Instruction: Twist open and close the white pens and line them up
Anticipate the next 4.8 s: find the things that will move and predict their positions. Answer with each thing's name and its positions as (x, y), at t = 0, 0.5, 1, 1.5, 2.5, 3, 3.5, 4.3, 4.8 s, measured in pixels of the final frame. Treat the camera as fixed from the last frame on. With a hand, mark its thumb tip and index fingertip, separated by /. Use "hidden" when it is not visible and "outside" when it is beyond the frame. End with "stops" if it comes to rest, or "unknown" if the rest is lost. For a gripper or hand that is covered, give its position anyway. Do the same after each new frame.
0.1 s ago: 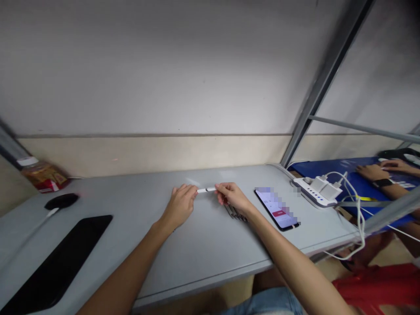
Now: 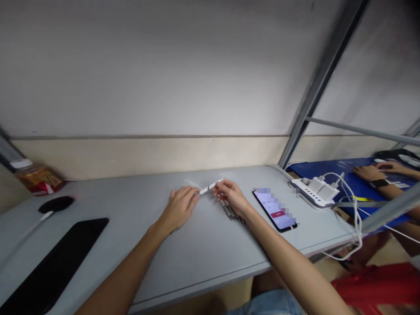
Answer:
white pen with grey grip: (207, 188) (233, 188) (234, 187) (237, 195) (242, 207) (242, 207) (242, 207) hidden hidden
white pen with grey grip: hidden (173, 217) (173, 217) (173, 217) (173, 217) (173, 217) (174, 214) (202, 202) (206, 191)
left hand: (197, 196)/(201, 195) (187, 191)/(187, 191) (179, 194)/(177, 191) (180, 197)/(178, 193) (182, 198)/(179, 195) (180, 198)/(177, 195) (179, 199)/(174, 198) (204, 204)/(202, 204) (198, 195)/(200, 196)
right hand: (218, 182)/(218, 188) (234, 172)/(232, 169) (234, 172)/(232, 169) (239, 182)/(238, 183) (239, 191)/(236, 191) (239, 189)/(237, 190) (238, 190)/(237, 191) (211, 198)/(210, 189) (219, 182)/(221, 197)

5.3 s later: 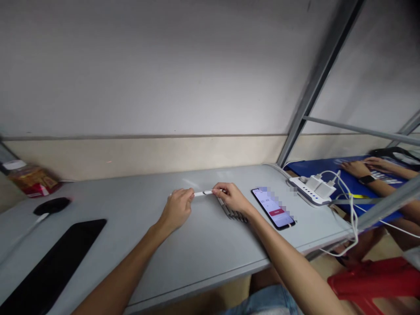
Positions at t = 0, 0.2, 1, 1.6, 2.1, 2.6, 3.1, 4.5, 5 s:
left hand: (190, 197)/(193, 202) (192, 195)/(194, 201) (197, 196)/(196, 199) (195, 197)/(201, 193) (193, 196)/(198, 194) (197, 197)/(198, 201) (196, 196)/(197, 198) (196, 197)/(198, 200) (188, 195)/(193, 200)
right hand: (213, 191)/(214, 197) (213, 192)/(212, 187) (214, 194)/(213, 188) (222, 191)/(216, 190) (223, 189)/(219, 188) (213, 194)/(210, 191) (217, 188)/(218, 198) (214, 194)/(213, 192) (211, 190)/(213, 201)

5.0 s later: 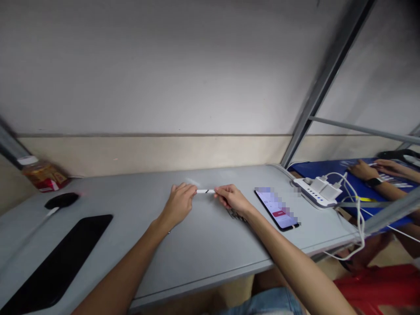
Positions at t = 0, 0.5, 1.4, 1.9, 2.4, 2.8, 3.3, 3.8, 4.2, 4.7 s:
white pen with grey grip: (205, 192) (235, 187) (223, 191) (205, 201) (211, 200) (218, 198) (220, 203) stops
white pen with grey grip: (170, 218) (170, 218) (170, 218) (170, 218) (170, 218) (170, 218) (171, 216) (203, 201) (206, 190) (205, 191)
left hand: (191, 193)/(196, 198) (186, 189)/(184, 188) (178, 195)/(175, 192) (180, 196)/(175, 193) (179, 196)/(176, 193) (180, 196)/(176, 193) (178, 199)/(176, 193) (209, 200)/(208, 197) (201, 195)/(203, 194) (191, 195)/(196, 200)
right hand: (214, 188)/(215, 199) (234, 173)/(234, 169) (223, 182)/(220, 176) (212, 205)/(206, 199) (216, 202)/(215, 204) (222, 198)/(221, 196) (221, 198)/(221, 193) (215, 189)/(213, 186) (219, 183)/(220, 196) (217, 189)/(218, 196)

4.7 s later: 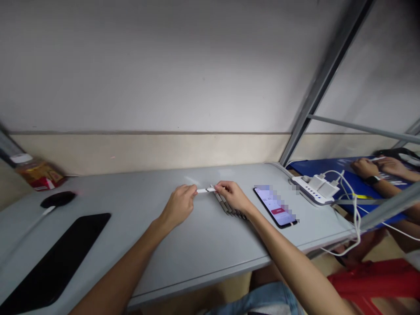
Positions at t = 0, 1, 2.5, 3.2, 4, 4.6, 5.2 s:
white pen with grey grip: (205, 190) (207, 189) (207, 192) (207, 191) (208, 190) (206, 192) (234, 186)
left hand: (191, 194)/(195, 199) (198, 192)/(199, 194) (198, 195)/(200, 197) (199, 194)/(201, 195) (199, 193)/(202, 196) (197, 193)/(198, 199) (204, 197)/(209, 195)
right hand: (216, 187)/(217, 195) (216, 191)/(215, 184) (215, 194)/(211, 190) (218, 188)/(217, 194) (220, 186)/(219, 196) (216, 191)/(217, 196) (234, 170)/(229, 172)

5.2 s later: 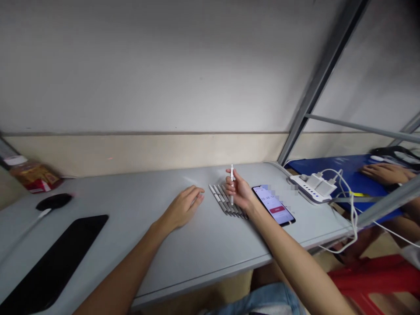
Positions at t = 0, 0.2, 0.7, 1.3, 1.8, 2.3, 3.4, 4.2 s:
white pen with grey grip: (232, 186) (235, 186) (235, 186) (235, 185) (221, 189) (208, 199) (215, 196) (215, 197)
left hand: (202, 197)/(207, 195) (200, 194)/(202, 197) (196, 193)/(197, 196) stops
right hand: (232, 170)/(227, 172) (235, 169)/(233, 166) (236, 169)/(234, 164) (235, 169)/(234, 166) (219, 186)/(216, 171) (208, 201)/(205, 190) (212, 196)/(215, 188) (216, 190)/(230, 179)

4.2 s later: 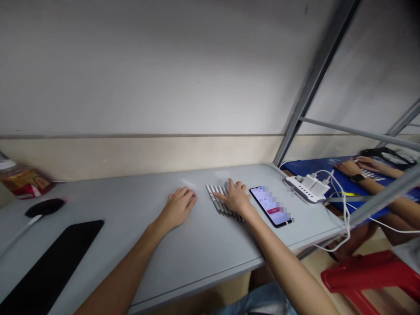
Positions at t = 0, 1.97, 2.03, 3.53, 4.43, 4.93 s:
bunch of white pens: (227, 204) (194, 166) (195, 164) (195, 178) (185, 199) (183, 201)
right hand: (215, 192)/(229, 181) (185, 197)/(191, 172) (184, 198)/(191, 172) (197, 182)/(194, 185) (195, 197)/(193, 192) (191, 201)/(193, 194)

